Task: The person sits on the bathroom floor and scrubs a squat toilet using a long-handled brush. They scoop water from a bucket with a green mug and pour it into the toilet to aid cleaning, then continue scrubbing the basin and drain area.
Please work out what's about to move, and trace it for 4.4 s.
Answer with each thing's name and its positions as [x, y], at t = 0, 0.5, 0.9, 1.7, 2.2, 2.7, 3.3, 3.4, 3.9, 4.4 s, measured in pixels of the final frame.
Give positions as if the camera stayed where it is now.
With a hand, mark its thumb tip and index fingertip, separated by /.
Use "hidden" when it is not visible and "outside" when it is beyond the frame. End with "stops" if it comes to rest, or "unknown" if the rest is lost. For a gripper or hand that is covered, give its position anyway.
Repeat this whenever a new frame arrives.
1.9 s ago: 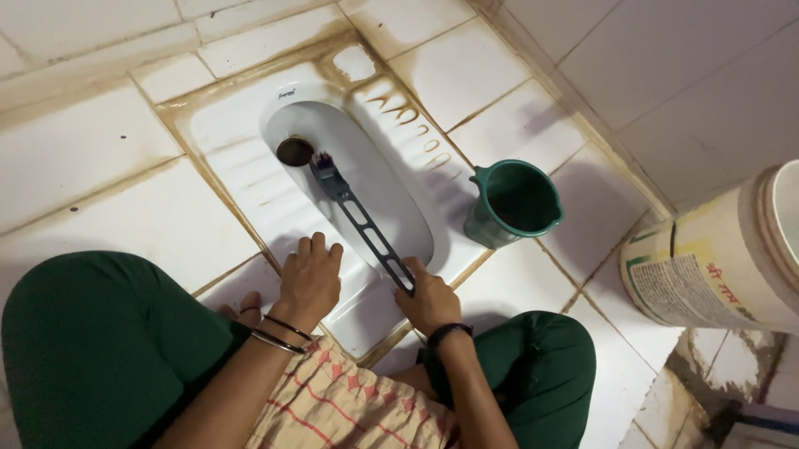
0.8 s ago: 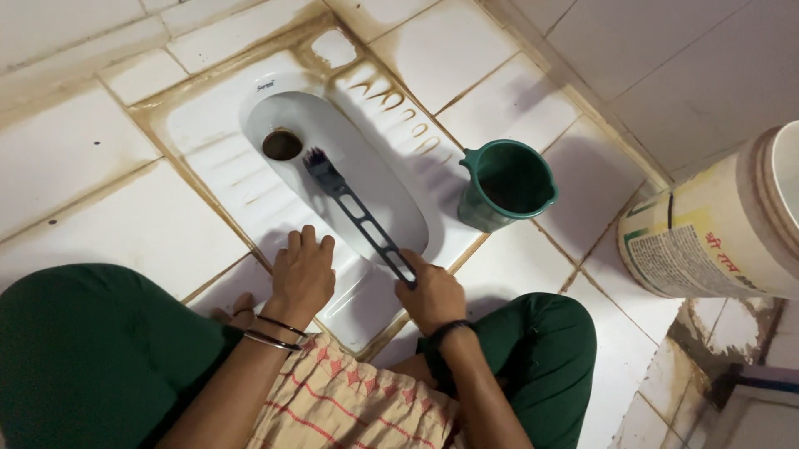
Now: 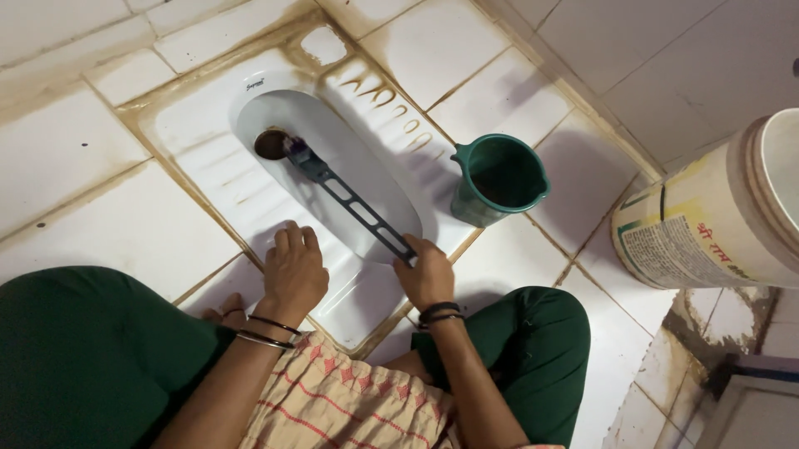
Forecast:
dark long-handled toilet brush: [351, 202] [372, 208] [342, 200] [348, 204] [354, 200] [367, 213] [368, 216] [367, 215] [361, 213] [344, 206]
right hand: [395, 258]/[405, 232] [425, 257]/[436, 236] [397, 261]/[402, 237] [393, 264]/[405, 248] [402, 253]/[414, 239] [419, 249]/[432, 246] [422, 264]/[431, 254] [418, 264]/[428, 254] [410, 262]/[418, 243] [383, 261]/[394, 240]

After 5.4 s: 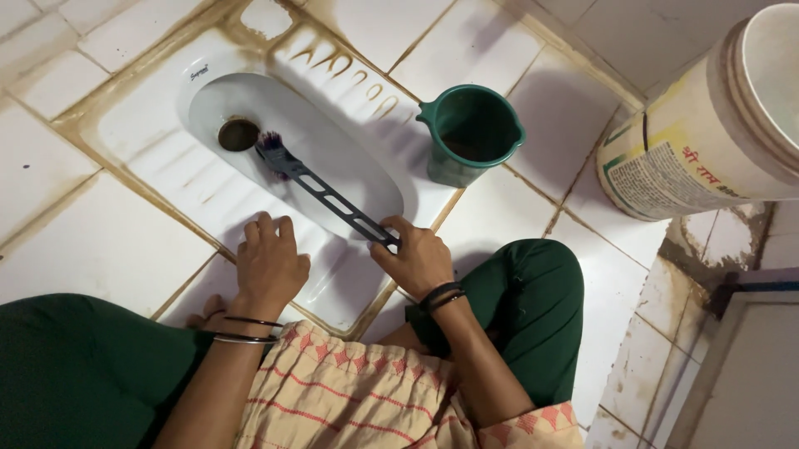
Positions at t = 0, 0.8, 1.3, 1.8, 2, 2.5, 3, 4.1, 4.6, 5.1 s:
dark long-handled toilet brush: [326, 193] [331, 190] [318, 186] [308, 180] [322, 188] [308, 185] [319, 188] [321, 192] [309, 189] [325, 192]
right hand: [376, 250]/[388, 229] [380, 237]/[390, 216] [367, 240]/[377, 219] [354, 239]/[364, 217] [371, 246]/[382, 223] [355, 248]/[366, 220] [373, 252]/[382, 221] [366, 260]/[378, 231] [355, 253]/[369, 229] [368, 258]/[381, 235]

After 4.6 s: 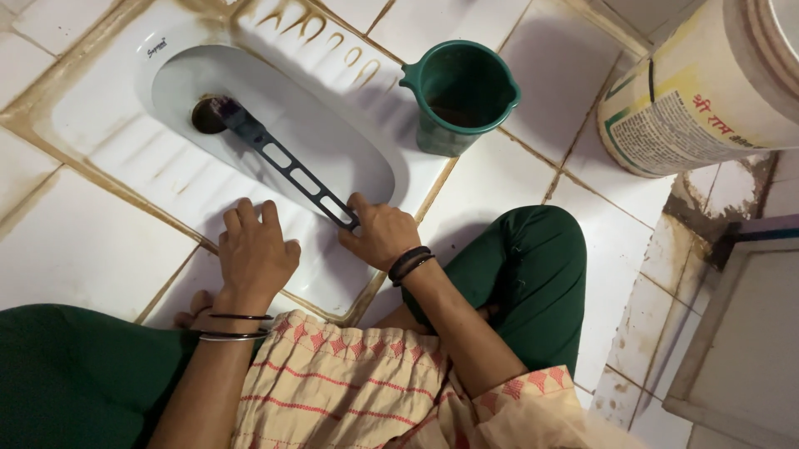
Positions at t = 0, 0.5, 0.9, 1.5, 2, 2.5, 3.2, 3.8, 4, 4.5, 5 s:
dark long-handled toilet brush: [287, 168] [304, 172] [297, 170] [294, 165] [299, 158] [321, 164] [315, 164] [304, 165] [317, 167] [305, 164] [291, 161]
right hand: [342, 233]/[355, 208] [355, 238]/[367, 213] [350, 236]/[365, 212] [349, 223]/[359, 192] [351, 218]/[363, 193] [379, 222]/[392, 200] [377, 220]/[388, 200] [364, 223]/[374, 206] [377, 222]/[387, 201] [361, 218]/[373, 198] [343, 218]/[359, 201]

